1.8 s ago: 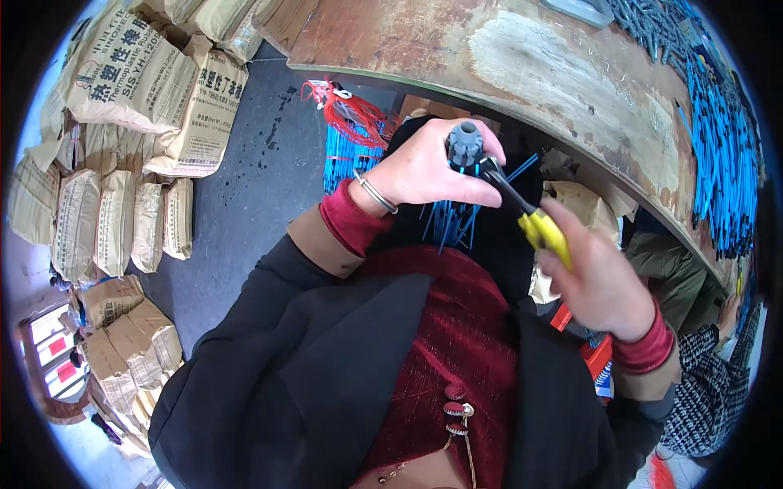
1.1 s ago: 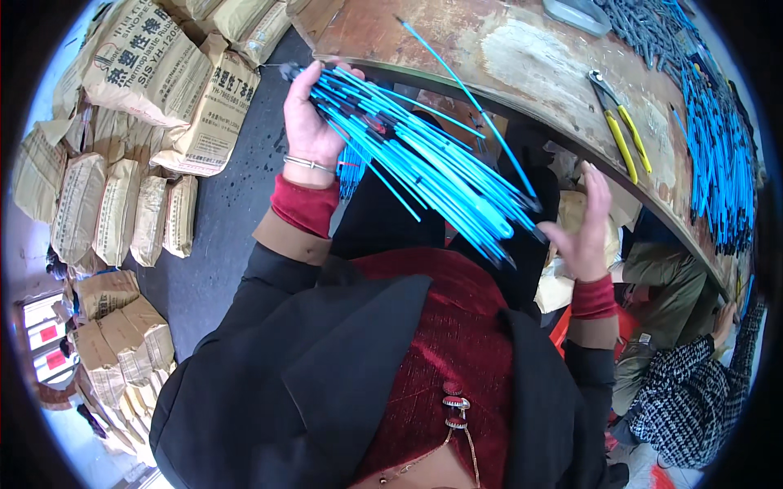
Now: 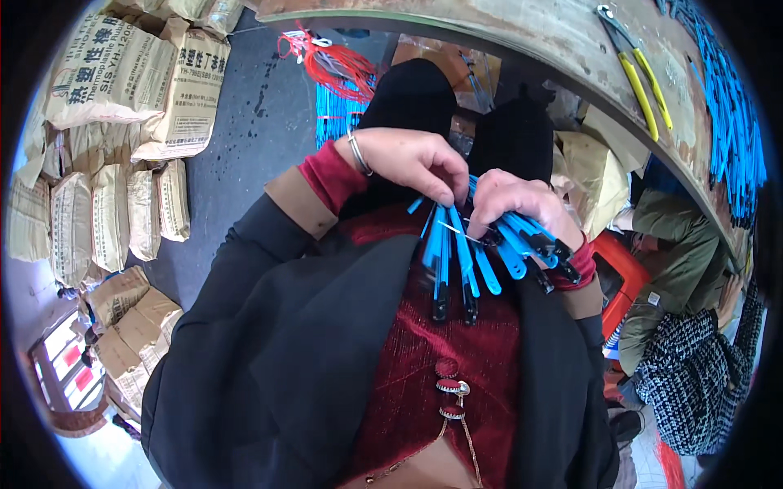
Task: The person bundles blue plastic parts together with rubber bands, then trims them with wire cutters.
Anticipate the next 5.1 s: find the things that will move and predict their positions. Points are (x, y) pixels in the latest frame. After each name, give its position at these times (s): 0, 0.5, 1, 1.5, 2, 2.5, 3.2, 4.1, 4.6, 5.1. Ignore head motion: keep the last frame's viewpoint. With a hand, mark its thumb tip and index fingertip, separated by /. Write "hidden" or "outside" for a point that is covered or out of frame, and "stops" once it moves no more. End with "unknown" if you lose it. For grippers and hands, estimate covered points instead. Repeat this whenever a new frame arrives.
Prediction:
bundle of blue plastic ribs: (483, 232) (501, 180) (496, 174) (495, 173) (492, 151) (477, 149) (476, 160) (521, 124) (498, 121) (472, 144)
left hand: (453, 200)/(461, 199) (449, 174)/(457, 169) (465, 156)/(467, 156) (470, 161)/(471, 161) (458, 113)/(485, 110) (471, 150)/(470, 133) (483, 172)/(490, 157) (512, 52)/(533, 20) unknown
right hand: (487, 249)/(483, 225) (505, 169)/(528, 129) (508, 154)/(535, 126) (507, 151)/(531, 131) (509, 136)/(531, 117) (550, 194)/(538, 82) (469, 182)/(479, 164) (506, 139)/(526, 129) (490, 143)/(506, 135) (468, 169)/(470, 141)

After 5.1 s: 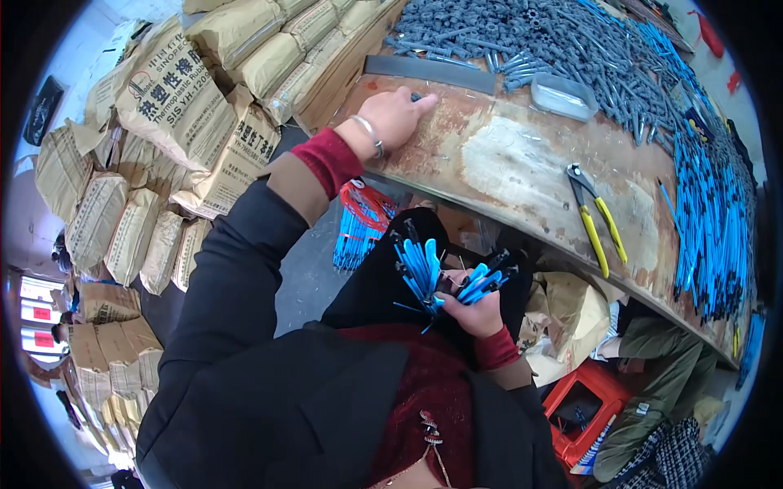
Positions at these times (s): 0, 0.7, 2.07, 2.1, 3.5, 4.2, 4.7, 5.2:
bundle of blue plastic ribs: (443, 279) (421, 297) (427, 287) (427, 287) (446, 299) (431, 272) (417, 284) hidden
gray notched plastic hub: (416, 98) (427, 271) (436, 273) (436, 273) (452, 283) (435, 256) hidden hidden
left hand: (406, 117)/(419, 105) (415, 276)/(434, 250) (425, 276)/(441, 267) (425, 275)/(441, 267) (440, 294)/(453, 276) (432, 281)/(443, 260) (424, 313)/(437, 284) (435, 306)/(435, 260)
right hand: (437, 296)/(442, 277) (422, 314)/(440, 305) (425, 298)/(445, 279) (425, 298)/(445, 278) (465, 304)/(460, 297) (445, 283)/(456, 271) (463, 274)/(462, 266) (388, 299)/(365, 268)

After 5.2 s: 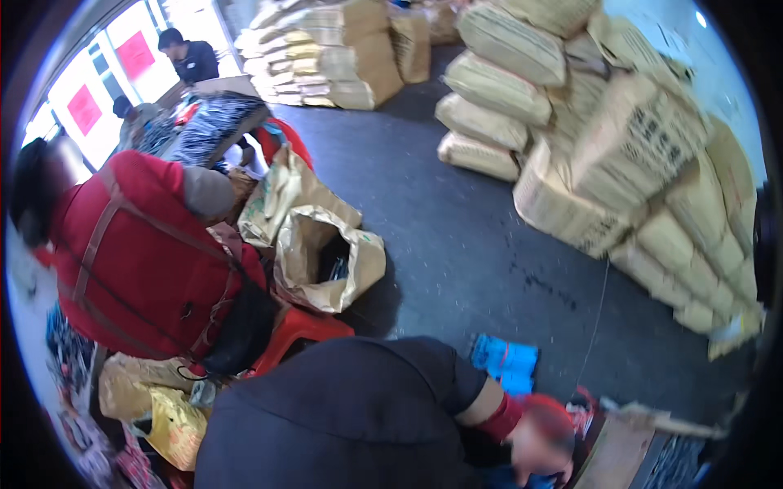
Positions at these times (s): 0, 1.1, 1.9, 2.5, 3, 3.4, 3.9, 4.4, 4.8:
bundle of blue plastic ribs: hidden (528, 476) (530, 481) (544, 480) (543, 484) (533, 488) outside stops
gray notched plastic hub: hidden (534, 475) (536, 478) (545, 478) (543, 479) (536, 484) (531, 486) stops
left hand: outside/(554, 488) (520, 479)/(543, 471) (526, 487)/(543, 479) (536, 485)/(555, 478) (530, 488)/(549, 487) outside outside outside outside
right hand: (513, 448)/(539, 425) (521, 472)/(555, 477) (522, 481)/(535, 481) outside outside outside outside outside outside

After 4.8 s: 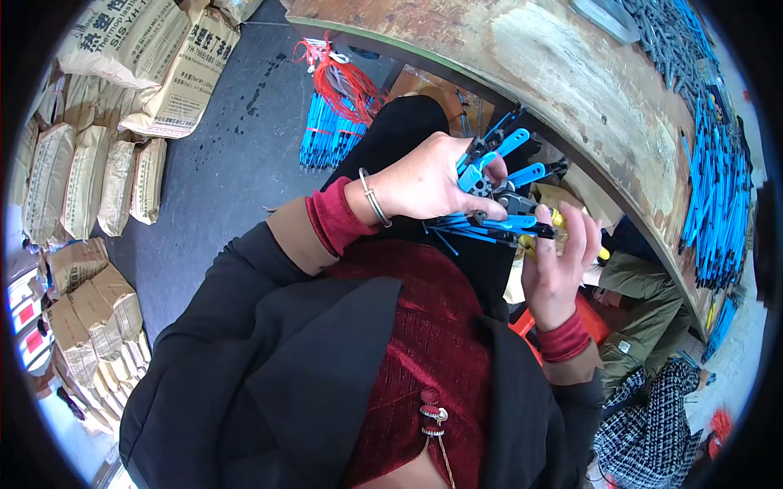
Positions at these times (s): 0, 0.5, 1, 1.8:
yellow-handled wire cutters: (547, 218) (533, 220) (505, 262) (520, 235)
bundle of blue plastic ribs: (489, 196) (488, 179) (478, 201) (476, 189)
gray notched plastic hub: (482, 187) (481, 172) (474, 194) (465, 185)
left hand: (496, 220)/(498, 181) (491, 210)/(495, 174) (467, 236)/(487, 206) (470, 224)/(488, 189)
right hand: (544, 240)/(534, 209) (542, 248)/(540, 210) (503, 304)/(480, 257) (532, 273)/(536, 221)

